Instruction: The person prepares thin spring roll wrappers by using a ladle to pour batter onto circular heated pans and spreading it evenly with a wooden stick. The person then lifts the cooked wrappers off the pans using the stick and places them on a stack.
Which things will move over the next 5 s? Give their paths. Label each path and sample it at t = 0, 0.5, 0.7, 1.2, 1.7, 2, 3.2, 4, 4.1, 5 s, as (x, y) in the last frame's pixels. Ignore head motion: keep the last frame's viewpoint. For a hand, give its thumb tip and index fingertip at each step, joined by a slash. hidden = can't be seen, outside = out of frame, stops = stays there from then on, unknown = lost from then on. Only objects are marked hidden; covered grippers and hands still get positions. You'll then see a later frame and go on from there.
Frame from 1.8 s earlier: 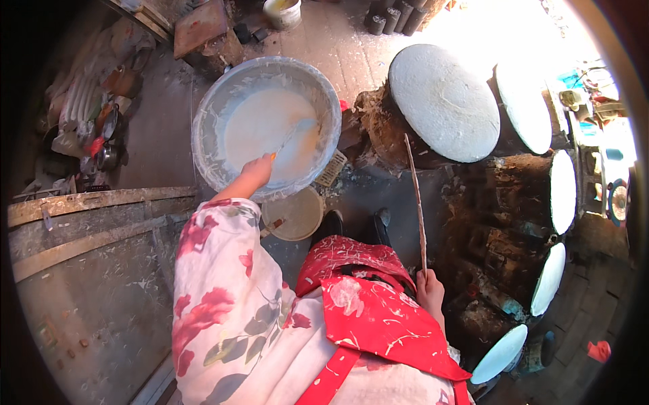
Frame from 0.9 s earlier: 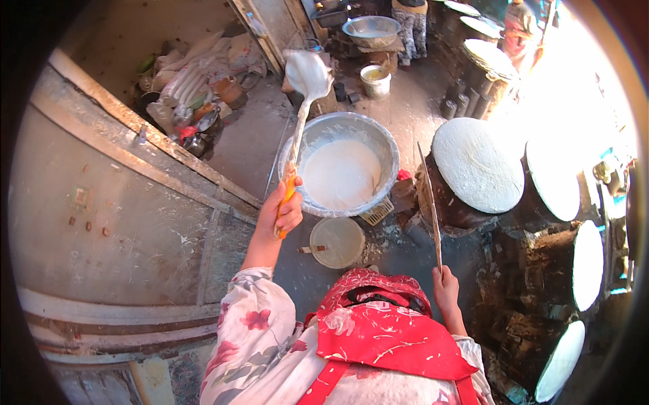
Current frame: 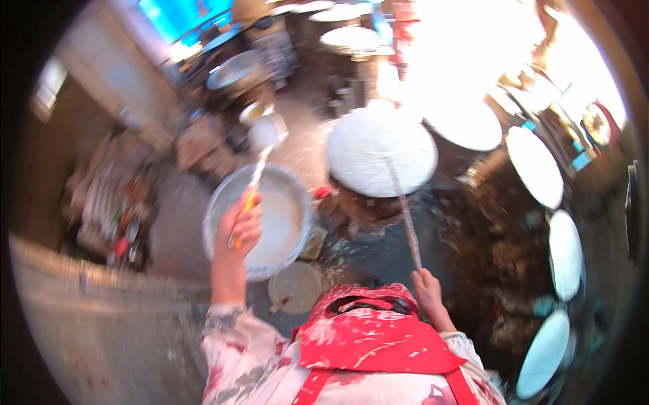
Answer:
metal ladle with orange handle: (258, 174) (353, 154) (414, 150) (504, 158) (508, 158) (505, 157) (491, 218) (502, 225) (506, 215) (546, 172)
long flat wooden stick: (405, 213) (443, 217) (494, 209) (563, 166) (547, 145) (550, 139) (559, 390) (513, 311) (519, 289) (547, 197)
thin round spring roll wrapper: (534, 167) (534, 167) (534, 167) (534, 167) (530, 171) (536, 168) outside outside stops
left hand: (242, 196)/(258, 198) (326, 169)/(345, 175) (390, 157)/(407, 167) (493, 160)/(499, 171) (509, 164)/(508, 173) (505, 165)/(505, 174) (480, 207)/(480, 218) (492, 226)/(491, 233) (488, 229)/(486, 227) (532, 178)/(533, 170)
right hand: (414, 273)/(416, 278) (438, 269)/(435, 275) (479, 258)/(477, 266) (560, 202)/(559, 206) (551, 177)/(551, 182) (556, 173)/(556, 177) unknown

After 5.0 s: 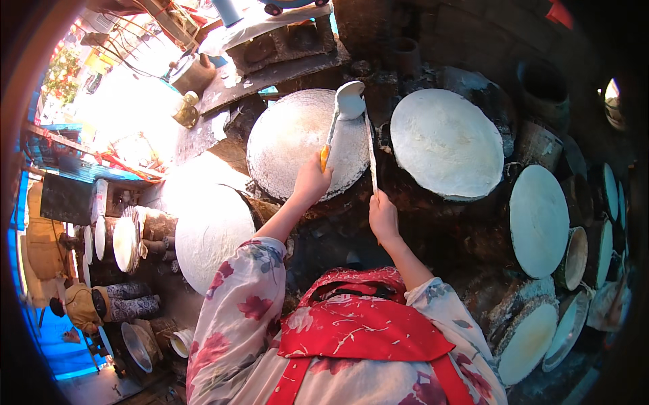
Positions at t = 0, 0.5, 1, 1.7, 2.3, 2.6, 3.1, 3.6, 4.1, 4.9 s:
metal ladle with orange handle: (333, 130) (294, 123) (260, 151) (244, 189) (243, 203) (239, 209) (244, 224) (260, 239) (300, 232) (244, 241)
long flat wooden stick: (370, 147) (341, 127) (334, 119) (320, 124) (298, 148) (293, 125) (299, 162) (318, 171) (362, 169) (334, 189)
left hand: (331, 168)/(321, 154) (293, 164)/(282, 146) (274, 187)/(257, 173) (266, 222)/(252, 214) (265, 231)/(264, 234) (262, 236)/(261, 241) (268, 250)/(268, 254) (287, 269)/(285, 271) (306, 287)/(287, 268) (263, 277)/(265, 266)
right hand: (371, 195)/(373, 190) (357, 177)/(358, 175) (366, 157)/(367, 157) (362, 145)/(363, 145) (354, 154)/(353, 153) (351, 138)/(350, 138) (359, 150)/(360, 149) (383, 146)/(385, 146) (415, 196)/(420, 198) (369, 230)/(372, 240)

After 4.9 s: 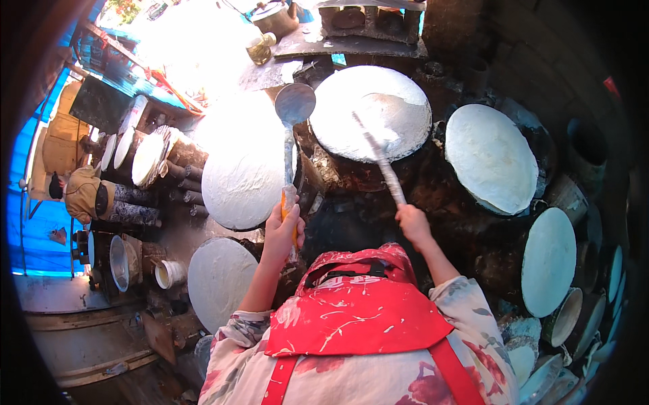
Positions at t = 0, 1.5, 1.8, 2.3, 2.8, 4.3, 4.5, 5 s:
metal ladle with orange handle: (289, 167) (309, 167) (323, 164) (329, 158) (320, 154) (291, 123) (284, 132) (248, 197)
long flat wooden stick: (380, 159) (385, 92) (412, 128) (407, 130) (385, 115) (400, 89) (358, 134) (380, 128)
left hand: (295, 206)/(299, 200) (309, 203)/(316, 201) (312, 198)/(326, 198) (323, 190)/(334, 192) (320, 184)/(326, 187) (279, 154)/(301, 143) (270, 164)/(292, 155) (250, 216)/(265, 213)
right hand: (400, 207)/(400, 218) (413, 137)/(416, 144) (414, 174)/(417, 180) (420, 159)/(424, 167) (416, 149)/(417, 152) (412, 141)/(416, 148) (394, 171)/(400, 177) (404, 178)/(411, 184)

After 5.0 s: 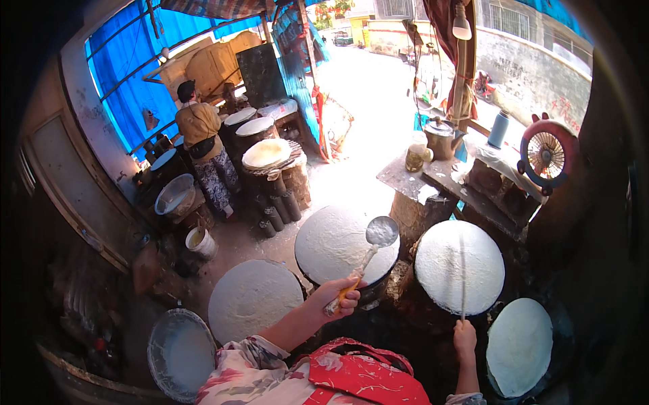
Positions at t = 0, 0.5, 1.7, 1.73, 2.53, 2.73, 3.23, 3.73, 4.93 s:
metal ladle with orange handle: (363, 265) (383, 286) (385, 362) (384, 363) (432, 403) outside outside (323, 387) (210, 365)
long flat wooden stick: (463, 278) (401, 328) (488, 345) (494, 338) hidden hidden hidden (407, 400) outside
left hand: (354, 278)/(365, 284) (365, 298)/(374, 307) (358, 377)/(374, 380) (357, 379)/(372, 382) (414, 400)/outside outside outside outside (207, 384)/(204, 381)
right hand: (455, 324)/(456, 331) (411, 377)/(414, 382) (516, 384)/(519, 381) (522, 380)/(525, 377) unknown

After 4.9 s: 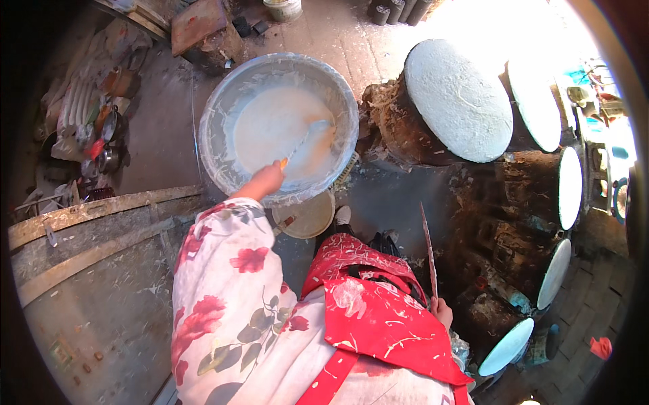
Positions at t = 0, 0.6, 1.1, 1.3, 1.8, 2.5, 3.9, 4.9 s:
metal ladle with orange handle: (299, 145) (308, 188) (240, 170) (256, 145) (551, 172) (574, 305) (572, 270) (578, 260)
long flat wooden stick: (430, 253) (429, 210) (426, 204) (439, 205) (511, 259) (534, 321) (554, 297) (557, 286)
left hand: (286, 175)/(279, 170) (280, 232)/(300, 244) (262, 197)/(266, 202) (267, 168)/(270, 175) (532, 182)/(531, 187) (569, 304)/(568, 301) (566, 256)/(573, 260) (567, 257)/(574, 249)
right hand: (434, 299)/(435, 306) (442, 261)/(441, 268) (440, 249)/(439, 255) (443, 260)/(438, 266) (477, 285)/(473, 283) (519, 320)/(518, 313) (538, 293)/(536, 294) (538, 299)/(537, 299)

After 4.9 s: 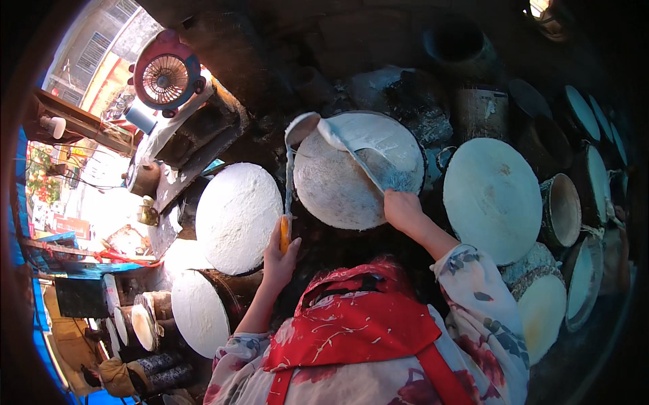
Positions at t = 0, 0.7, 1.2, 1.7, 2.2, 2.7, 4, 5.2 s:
metal ladle with orange handle: (289, 182) (273, 198) (266, 218) (280, 237) (311, 250) (254, 225) (287, 232) (297, 234)
long flat wooden stick: (357, 160) (346, 157) (344, 179) (371, 183) (408, 219) (345, 216) (378, 220) (396, 183)
left hand: (297, 241)/(279, 219) (285, 237)/(285, 239) (279, 252)/(280, 254) (294, 270)/(292, 267) (296, 300)/(285, 277) (261, 269)/(262, 261) (283, 263)/(291, 258) (288, 262)/(302, 259)
right hand: (391, 202)/(392, 199) (397, 189)/(397, 187) (406, 193)/(408, 193) (431, 194)/(435, 193) (445, 272)/(450, 272) (357, 263)/(356, 270) (409, 266)/(413, 272) (402, 232)/(407, 237)

